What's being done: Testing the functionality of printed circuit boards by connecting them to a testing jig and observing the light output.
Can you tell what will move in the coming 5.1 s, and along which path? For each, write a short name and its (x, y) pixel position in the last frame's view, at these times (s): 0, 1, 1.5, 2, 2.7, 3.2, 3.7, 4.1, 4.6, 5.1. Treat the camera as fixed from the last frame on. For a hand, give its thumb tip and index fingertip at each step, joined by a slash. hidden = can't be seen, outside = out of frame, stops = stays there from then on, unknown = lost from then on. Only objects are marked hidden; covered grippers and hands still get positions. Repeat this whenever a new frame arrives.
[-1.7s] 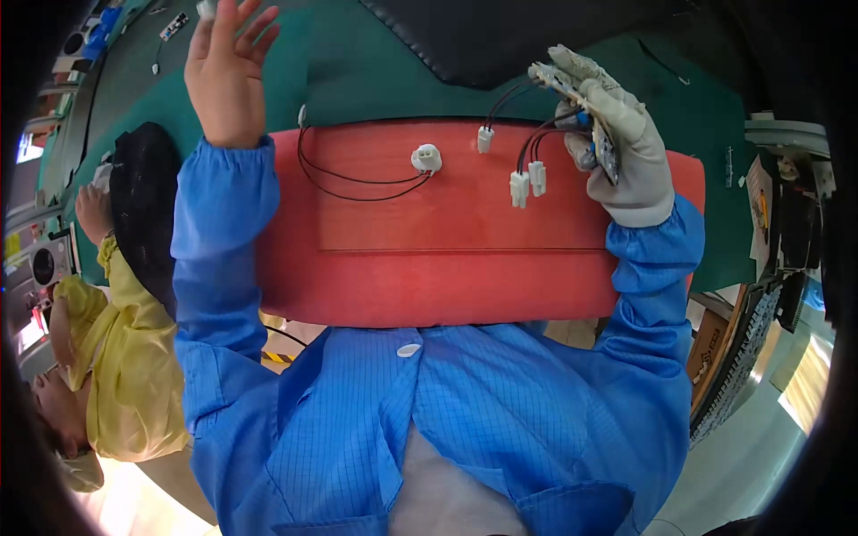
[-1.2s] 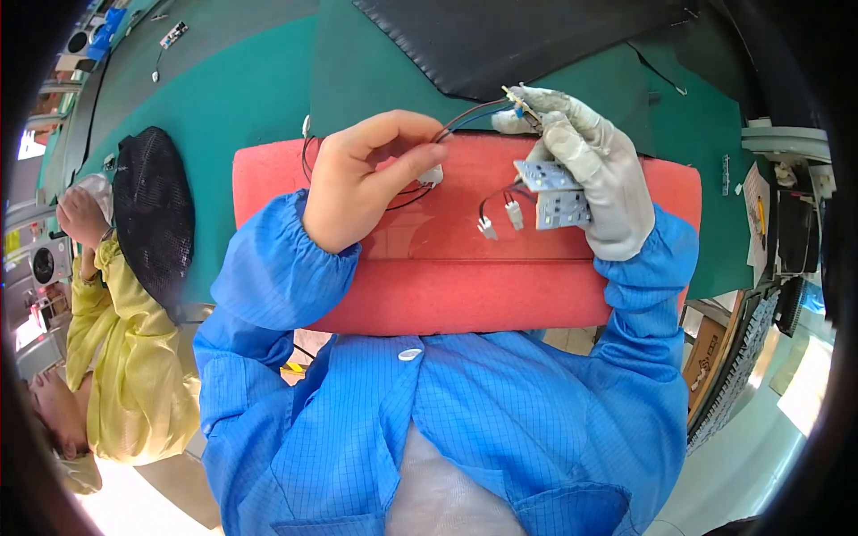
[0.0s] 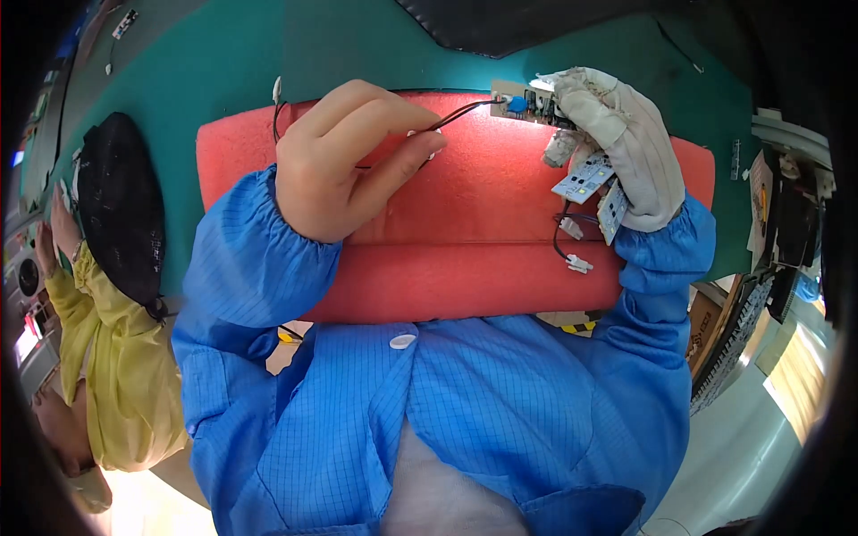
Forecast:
small LED circuit board with wire lead: (585, 177) (591, 114) (570, 112) (535, 65) (572, 106) (553, 99) (537, 93) (550, 63) hidden hidden
small LED circuit board with wire lead: (613, 210) (639, 161) (619, 154) (620, 221) (634, 229) (634, 201) (631, 197) (640, 175) (626, 104) (553, 53)
left hand: (427, 143)/(425, 122) (229, 3)/outside (472, 156)/(471, 145) (435, 95)/(430, 98) (454, 115)/(430, 106) (450, 132)/(426, 117) (430, 129)/(417, 101) (436, 133)/(419, 114) (380, 31)/outside (443, 112)/(452, 95)
right hand: (570, 96)/(549, 97) (590, 66)/(571, 22) (570, 59)/(531, 45) (565, 105)/(525, 57) (572, 144)/(588, 72) (601, 97)/(573, 77) (592, 74)/(559, 69) (615, 54)/(568, 67) (653, 53)/(561, 18) (576, 86)/(534, 46)

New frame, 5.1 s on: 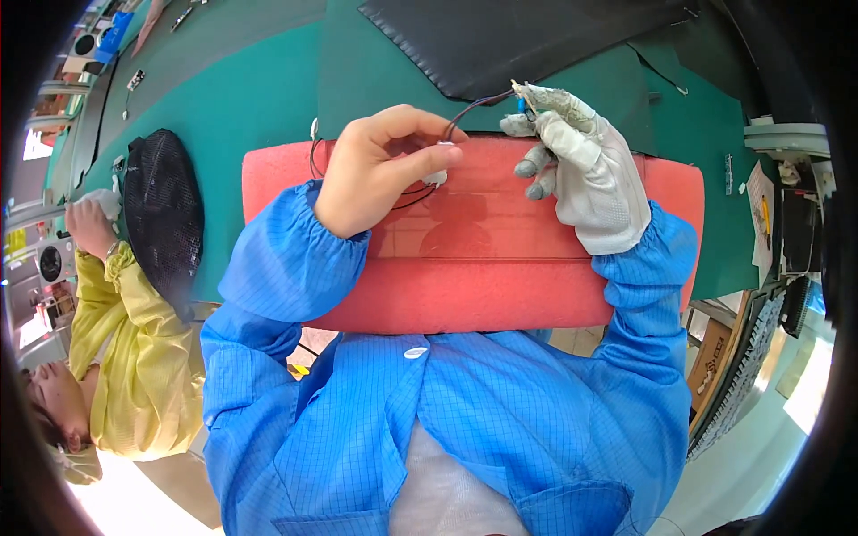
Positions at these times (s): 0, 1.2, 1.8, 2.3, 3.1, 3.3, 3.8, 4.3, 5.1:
small LED circuit board with wire lead: (527, 107) (489, 202) (536, 155) (534, 134) (432, 75) outside (161, 30) stops
left hand: (449, 156)/(456, 140) (440, 162)/(443, 143) (447, 169)/(448, 148) (451, 168)/(448, 149) (314, 64)/(333, 60) (234, 45)/(247, 30) unknown
right hand: (553, 129)/(523, 95) (475, 245)/(478, 143) (573, 125)/(553, 112) (575, 114)/(556, 109) (638, 107)/(593, 111) (613, 136)/(579, 128) (598, 181)/(583, 156) (605, 156)/(592, 135) (676, 173)/(662, 148)

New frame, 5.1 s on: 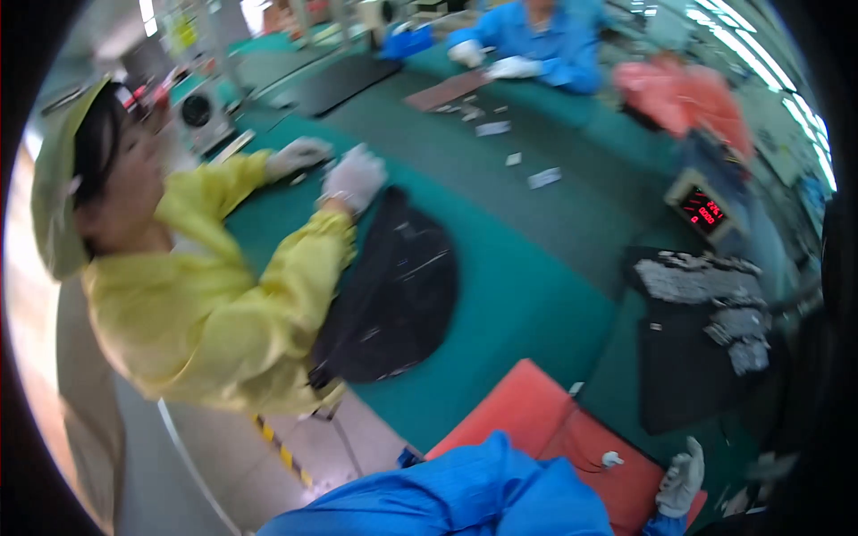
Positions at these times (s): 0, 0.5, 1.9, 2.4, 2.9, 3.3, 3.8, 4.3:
small LED circuit board with wire lead: hidden hidden hidden hidden hidden (643, 386) (646, 406) (666, 401)
bunch of stacked circuit boards: (660, 279) (660, 279) (660, 279) (660, 279) (623, 281) (655, 377) (684, 398) (681, 419)
left hand: (367, 180)/(364, 182) (654, 477)/(658, 478) unknown
right hand: (696, 451)/(693, 437) (666, 434)/(662, 425) (650, 436)/(642, 426) (639, 359)/(652, 341) (616, 287)/(631, 265) (638, 384)/(655, 361) (649, 401)/(653, 398) (678, 402)/(663, 390)

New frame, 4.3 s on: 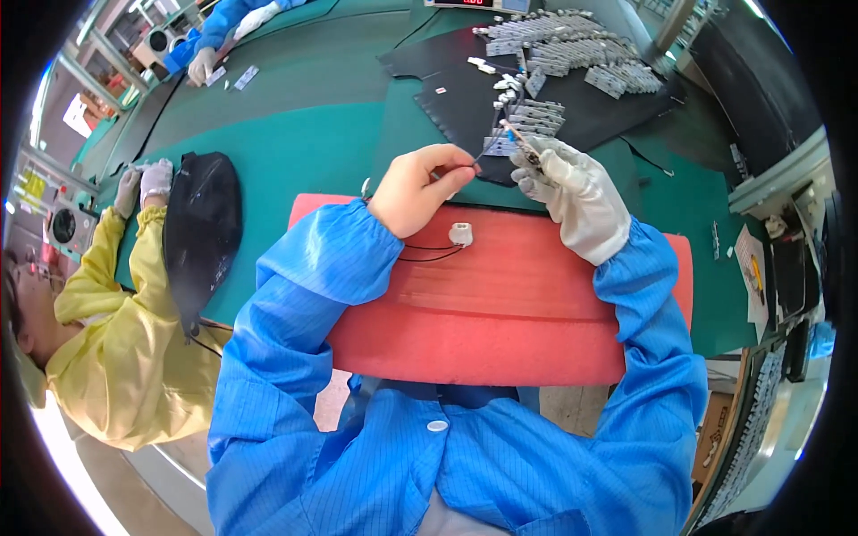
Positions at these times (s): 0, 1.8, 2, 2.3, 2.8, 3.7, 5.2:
small LED circuit board with wire lead: (526, 147) (543, 289) (464, 175) (529, 189) (522, 172) (261, 57) (261, 57)
small LED circuit board with wire lead: hidden hidden hidden hidden hidden (502, 159) (526, 223)
left hand: (464, 175)/(467, 170) (530, 260)/(524, 243) (483, 227)/(478, 205) (461, 207)/(461, 195) (445, 208)/(454, 193) (398, 132)/(388, 99) (456, 223)/(463, 207)
right hand: (551, 144)/(523, 142) (645, 253)/(636, 215) (597, 194)/(575, 177) (552, 172)/(547, 196) (555, 164)/(545, 174) (521, 169)/(525, 155) (554, 232)/(555, 191)

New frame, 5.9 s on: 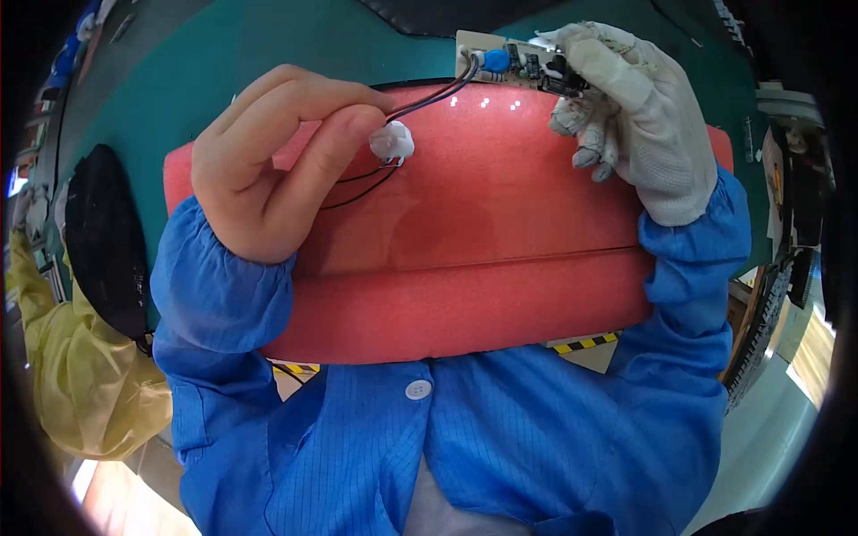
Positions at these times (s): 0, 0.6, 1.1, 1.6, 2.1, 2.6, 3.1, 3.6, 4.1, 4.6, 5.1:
small LED circuit board with wire lead: (516, 63) (537, 53) (93, 48) (93, 48) (93, 48) (93, 48) (93, 48) (93, 48) hidden hidden hidden
small LED circuit board with wire lead: hidden hidden outside (463, 15) outside outside outside (530, 142) (497, 110) (503, 76) (464, 93)
small LED circuit board with wire lead: hidden hidden hidden (446, 48) (420, 102) (420, 102) (420, 102) (420, 102) (420, 102) (420, 102) hidden
left hand: (359, 114)/(368, 101) (398, 148)/(379, 123) (144, 48)/(173, 33) (377, 48)/outside (368, 35)/(370, 26) (362, 44)/(356, 35) (368, 81)/(386, 64) (376, 154)/(393, 129) (368, 138)/(384, 112) (360, 143)/(379, 104) (333, 85)/(355, 84)
right hand: (581, 43)/(549, 42) (616, 23)/(564, 38) outside (477, 40)/(479, 16) outside outside outside (601, 147)/(612, 47) (561, 81)/(528, 79) (578, 49)/(549, 62) (575, 37)/(547, 53)

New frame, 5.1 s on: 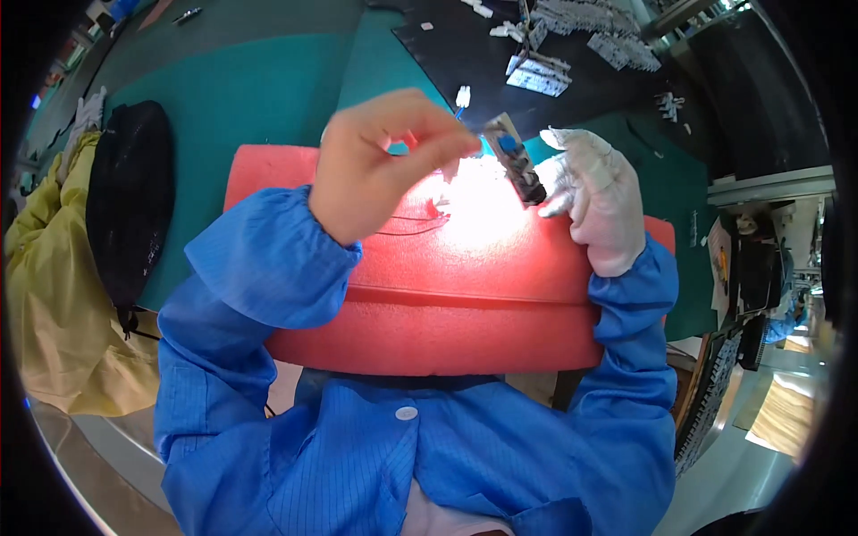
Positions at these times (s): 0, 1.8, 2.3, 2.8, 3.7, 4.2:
small LED circuit board with wire lead: hidden (542, 154) (525, 151) (537, 119) hidden hidden
black mat: (530, 56) (530, 56) (530, 56) (530, 56) (530, 56) (584, 57)
left hand: (450, 135)/(456, 139) (456, 188)/(459, 169) (439, 173)/(444, 160) (442, 179)/(443, 155) (441, 63)/(414, 79) (455, 84)/(440, 68)
right hand: (568, 140)/(548, 149) (578, 164)/(558, 149) (567, 144)/(543, 143) (604, 122)/(564, 133) (635, 111)/(623, 106) (636, 121)/(624, 115)

